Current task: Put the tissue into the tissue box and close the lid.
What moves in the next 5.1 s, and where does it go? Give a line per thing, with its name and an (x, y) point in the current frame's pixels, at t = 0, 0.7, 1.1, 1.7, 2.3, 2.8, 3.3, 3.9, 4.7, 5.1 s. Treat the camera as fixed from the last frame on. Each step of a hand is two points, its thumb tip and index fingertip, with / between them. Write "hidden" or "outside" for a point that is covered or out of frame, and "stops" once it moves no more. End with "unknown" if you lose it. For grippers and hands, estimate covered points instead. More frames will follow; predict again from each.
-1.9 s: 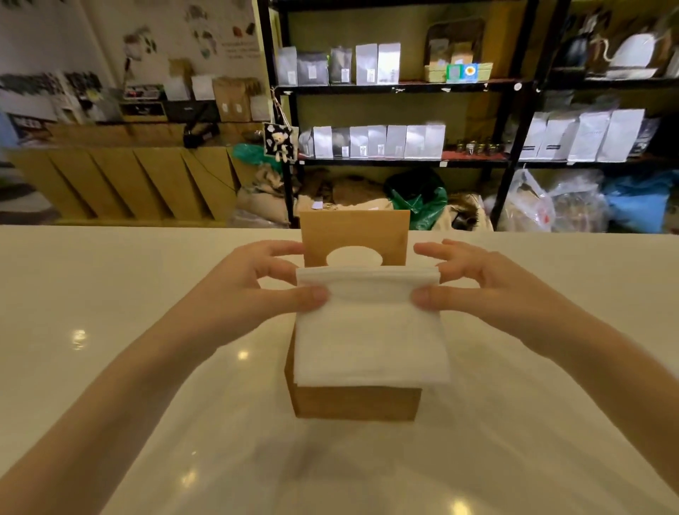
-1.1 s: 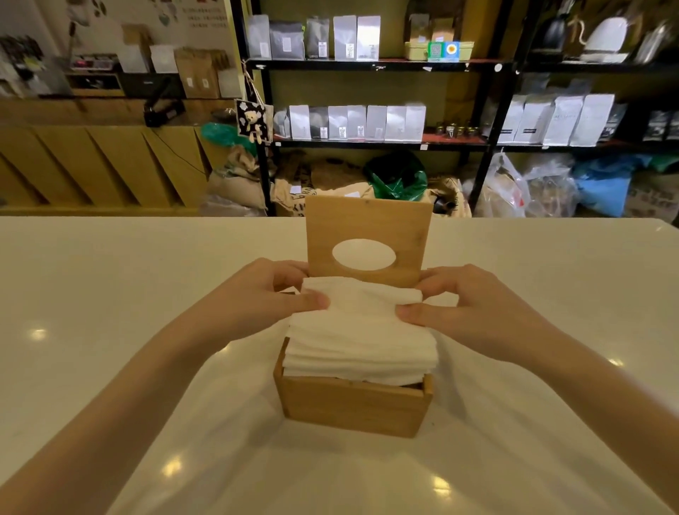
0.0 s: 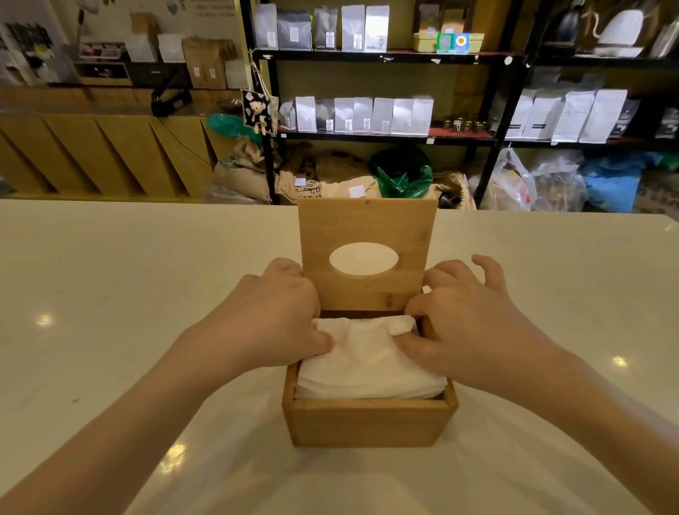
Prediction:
stack of white tissues: (367, 359) (368, 357) (370, 354) (365, 359) (365, 360) (363, 361) (365, 364) (376, 370) stops
wooden tissue box lid with oval hole: (364, 257) (364, 257) (364, 257) (364, 257) (364, 257) (364, 257) (364, 257) (362, 258) (371, 300) (369, 333)
left hand: (337, 332)/(307, 340) (348, 339)/(351, 292) (351, 373)/(343, 305) (335, 382)/(318, 331) (318, 381)/(312, 328) (353, 350)/(354, 314) (358, 360)/(354, 320) (333, 231)/(331, 161) (354, 312)/(359, 293) (344, 387)/(348, 330)
right hand: (395, 314)/(403, 325) (397, 364)/(373, 322) (396, 371)/(377, 304) (401, 380)/(407, 341) (402, 381)/(405, 334) (366, 355)/(357, 316) (371, 361)/(357, 319) (405, 222)/(405, 145) (436, 300)/(394, 292) (436, 384)/(403, 345)

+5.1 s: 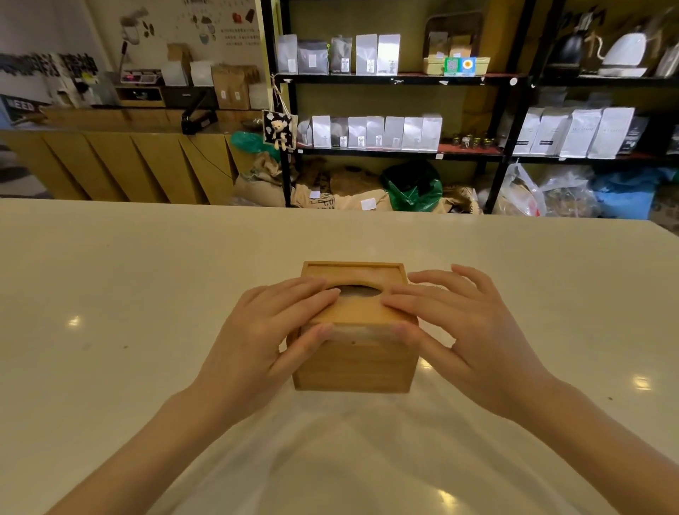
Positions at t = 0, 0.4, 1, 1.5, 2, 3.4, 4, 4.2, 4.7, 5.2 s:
stack of white tissues: (358, 293) (358, 293) (358, 293) (338, 296) (342, 296) (339, 289) (335, 256) (334, 251) (347, 228) (361, 222)
left hand: (329, 316)/(338, 286) (331, 333)/(336, 307) (334, 303)/(341, 258) (338, 304)/(341, 247) (339, 306)/(338, 245) (336, 304)/(336, 249) (351, 307)/(357, 264) (334, 262)/(337, 214) (342, 195)/(351, 190) (330, 167)/(348, 177)
right hand: (396, 315)/(380, 299) (400, 335)/(382, 313) (369, 288)/(345, 282) (332, 303)/(320, 307) (333, 304)/(334, 316) (340, 286)/(339, 299) (348, 232)/(339, 236) (349, 237)/(336, 211) (351, 275)/(354, 190) (401, 200)/(388, 188)

